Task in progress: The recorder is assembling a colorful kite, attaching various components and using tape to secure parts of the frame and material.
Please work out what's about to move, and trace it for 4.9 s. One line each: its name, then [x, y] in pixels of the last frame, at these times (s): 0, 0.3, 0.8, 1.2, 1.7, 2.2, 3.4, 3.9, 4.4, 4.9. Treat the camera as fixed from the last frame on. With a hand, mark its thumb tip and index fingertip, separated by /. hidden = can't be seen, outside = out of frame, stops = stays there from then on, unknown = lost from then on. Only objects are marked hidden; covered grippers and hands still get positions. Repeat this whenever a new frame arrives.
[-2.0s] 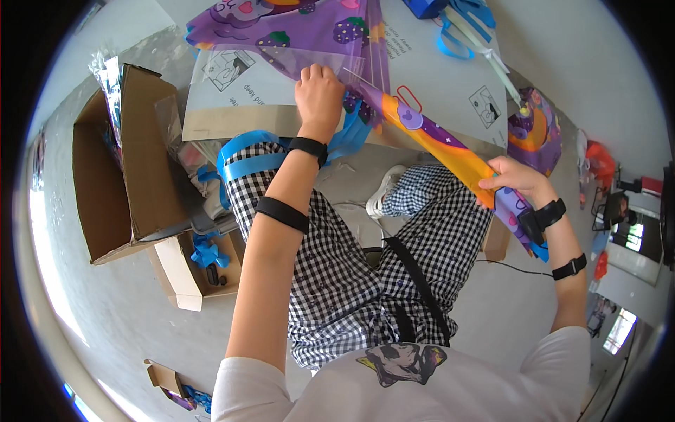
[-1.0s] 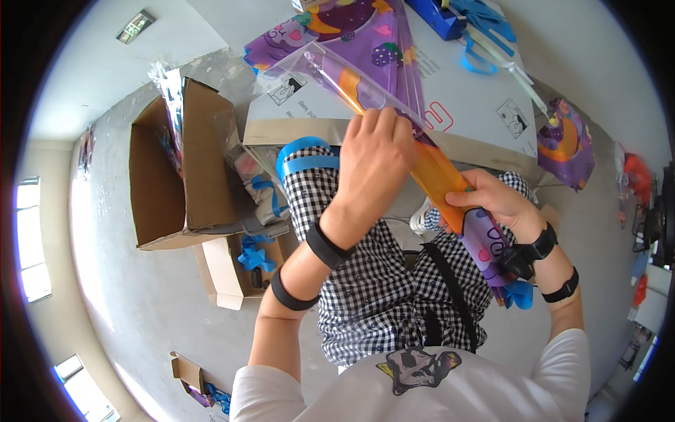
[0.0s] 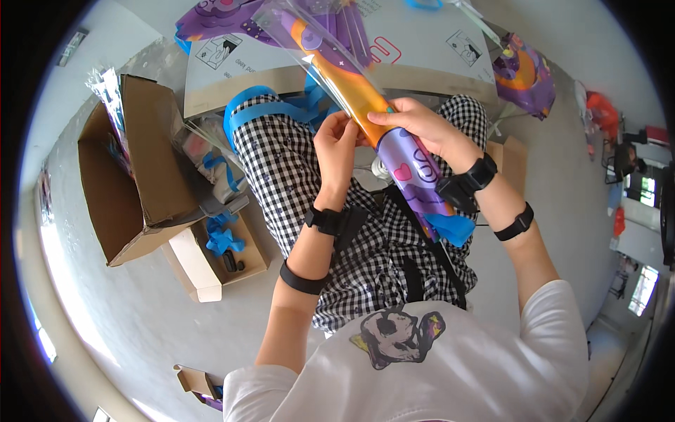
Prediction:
rolled purple and orange kite: [364, 103] [375, 118] [358, 97] [360, 94] [353, 85] [388, 29] [360, 61] [351, 49] [345, 48] [348, 53]
clear plastic sleeve: [314, 55] [325, 66] [334, 72] [339, 72] [340, 75] [368, 9] [349, 53] [346, 48] [338, 46] [341, 51]
left hand: [351, 116]/[358, 114] [347, 114]/[348, 113] [358, 125]/[357, 126] [369, 129]/[367, 128] [372, 128]/[370, 131] [400, 104]/[396, 102] [391, 131]/[388, 133] [408, 146]/[402, 150] [381, 127]/[372, 115] [377, 125]/[373, 117]
right hand: [371, 114]/[366, 115] [408, 163]/[396, 165] [398, 154]/[393, 151] [400, 137]/[394, 143] [402, 148]/[399, 146] [440, 130]/[431, 122] [435, 215]/[434, 212] [430, 181]/[429, 178] [425, 180]/[417, 174] [414, 188]/[412, 181]

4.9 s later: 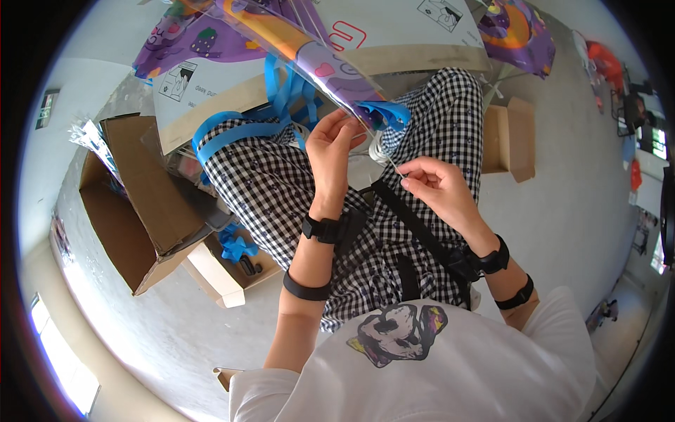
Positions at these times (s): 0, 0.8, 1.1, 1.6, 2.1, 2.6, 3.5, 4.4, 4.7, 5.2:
rolled purple and orange kite: [301, 51] [296, 45] [300, 58] [282, 70] [276, 90] [270, 101] [289, 152] [299, 166] [301, 164] [303, 161]
clear plastic sleeve: [295, 49] [294, 45] [300, 59] [282, 70] [276, 90] [278, 108] [300, 167] [306, 175] stops
left hand: [351, 120]/[348, 110] [360, 121]/[361, 124] [404, 153]/[399, 150] [423, 189]/[418, 182] [421, 202]/[418, 195] [391, 211]/[394, 201] [340, 230]/[327, 215] [372, 239]/[363, 234] [367, 237]/[360, 236] [367, 242]/[360, 238]
right hand: [403, 182]/[399, 174] [413, 180]/[410, 168] [436, 179]/[433, 166] [428, 171]/[431, 166] [424, 181]/[426, 174] [403, 199]/[396, 164] [366, 204]/[365, 211] [358, 215]/[358, 203] [353, 215]/[354, 201] [355, 208]/[352, 192]

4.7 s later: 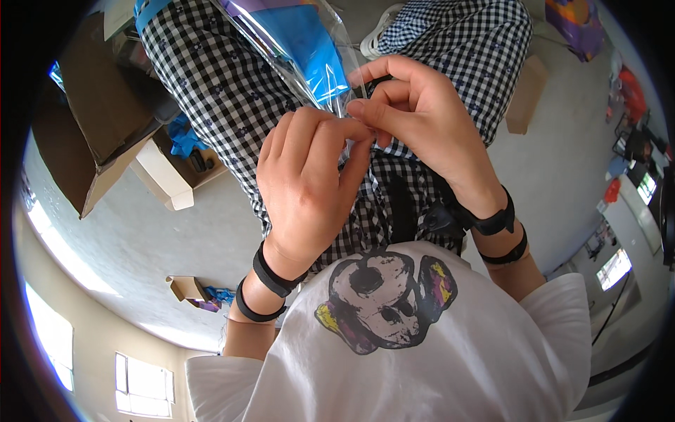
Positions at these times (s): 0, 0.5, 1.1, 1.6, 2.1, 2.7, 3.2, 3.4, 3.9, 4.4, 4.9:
rolled purple and orange kite: [283, 21] [289, 15] [306, 16] [308, 14] [292, 13] [259, 7] [246, 29] [257, 19] [238, 34] [235, 21] outside
clear plastic sleeve: [290, 37] [297, 30] [315, 36] [317, 32] [300, 26] [274, 34] [256, 63] [266, 47] [244, 52] [244, 36] outside
left hand: [359, 143]/[353, 140] [358, 150]/[353, 144] [373, 149]/[354, 122] [370, 134]/[372, 121] [349, 118]/[348, 109] [200, 211]/[194, 203] [343, 150]/[312, 135] [349, 162]/[324, 160] [316, 158]/[290, 172] [305, 130]/[289, 98] [338, 107]/[333, 120]
right hand: [349, 107]/[351, 89] [355, 97]/[352, 75] [371, 73]/[376, 45] [366, 80]/[364, 73] [373, 102]/[361, 95] [385, 101]/[376, 95] [425, 117]/[423, 104] [445, 115]/[441, 99] [388, 97]/[399, 78] [364, 70]/[381, 25] [352, 66]/[341, 64]

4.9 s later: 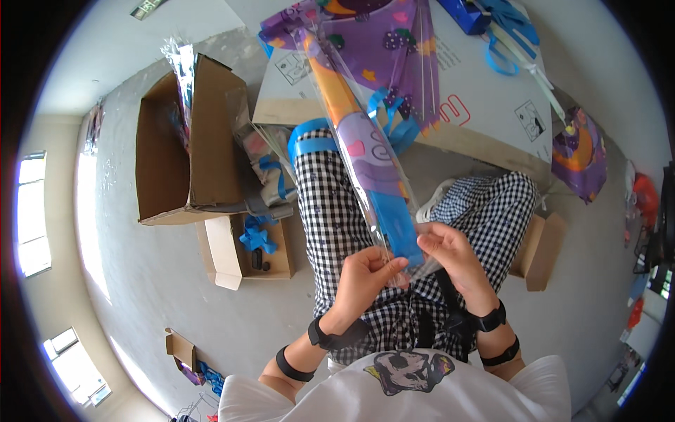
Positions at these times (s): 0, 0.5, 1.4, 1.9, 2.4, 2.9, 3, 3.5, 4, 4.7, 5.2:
rolled purple and orange kite: [356, 137] [370, 154] [247, 208] [253, 204] [213, 130] [159, 101] [164, 104] hidden hidden hidden hidden
clear plastic sleeve: [356, 137] [370, 154] [241, 207] [247, 202] [216, 126] [158, 99] [163, 102] hidden hidden hidden hidden
purple kite with blue tails: [385, 42] [385, 42] [385, 42] [385, 42] [385, 42] [385, 42] [385, 42] [385, 42] [385, 42] [376, 42] [402, 52]
left hand: [403, 259]/[397, 267] [377, 255]/[379, 220] [156, 162]/[166, 154] [240, 198]/[251, 182] [189, 159]/[190, 154] [160, 123]/[181, 116] [175, 106]/[189, 103] [373, 101]/[371, 85] [405, 96]/[388, 71] [395, 88]/[386, 76] [361, 49]/[357, 43]
right hand: [417, 237]/[409, 233] [408, 245]/[402, 207] [414, 252]/[398, 227] [385, 254]/[365, 228] [445, 157]/[433, 142] [476, 217]/[470, 210] [476, 216]/[470, 208] [463, 220]/[459, 208] [458, 188]/[460, 172] [418, 92]/[439, 83] [447, 79]/[447, 77]

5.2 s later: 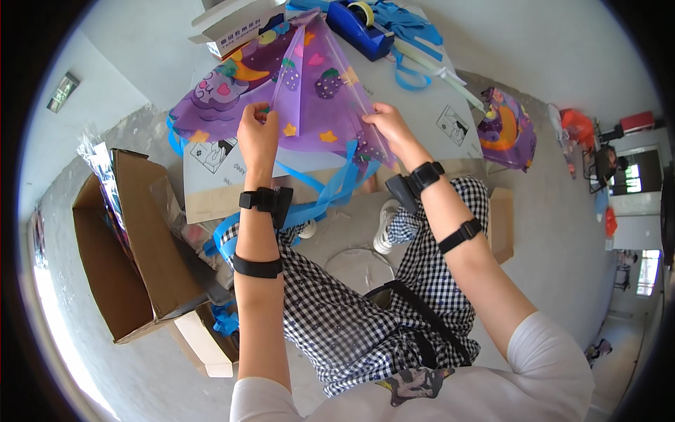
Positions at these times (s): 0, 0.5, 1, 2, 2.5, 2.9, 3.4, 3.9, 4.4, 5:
purple kite with blue tails: [311, 100] [355, 129] [432, 195] [421, 215] [447, 230] [455, 228] [479, 215] [409, 212] [393, 200] [351, 227]
left hand: [271, 114]/[266, 106] [275, 116]/[267, 107] [386, 206]/[365, 161] [344, 250]/[350, 225] [426, 298]/[425, 268] [484, 312]/[482, 276] [378, 253]/[374, 231] [337, 242]/[329, 211] [326, 227]/[294, 211] [283, 284]/[275, 278]
right hand: [363, 117]/[362, 114] [450, 166]/[443, 158] [502, 249]/[497, 241] [476, 274]/[473, 269] [479, 280]/[476, 273] [479, 277]/[471, 272] [516, 259]/[512, 249] [492, 267]/[483, 263] [447, 257]/[455, 237] [395, 247]/[389, 229]

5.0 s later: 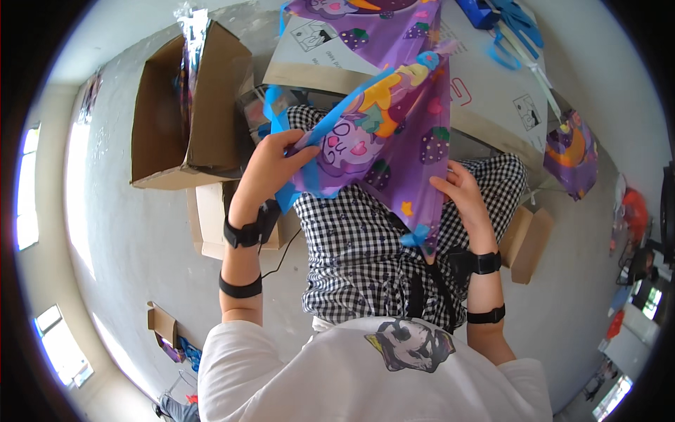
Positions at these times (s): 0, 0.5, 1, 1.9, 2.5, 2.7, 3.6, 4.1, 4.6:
purple kite with blue tails: [401, 137] [450, 128] [602, 203] [583, 210] [594, 181] [638, 273] [604, 98] [587, 68] [435, 50]
left hand: [317, 153]/[312, 148] [354, 235]/[347, 217] [154, 182]/[134, 163] [273, 121]/[280, 103] [136, 150]/[129, 130] [89, 194]/[74, 181] [479, 193]/[499, 169] [405, 119]/[412, 97] [400, 100]/[398, 80]
right hand: [433, 177]/[434, 162] [506, 195]/[502, 177] [589, 320]/[598, 308] [592, 332]/[603, 320] [625, 277]/[632, 256] [625, 274]/[629, 258] unknown

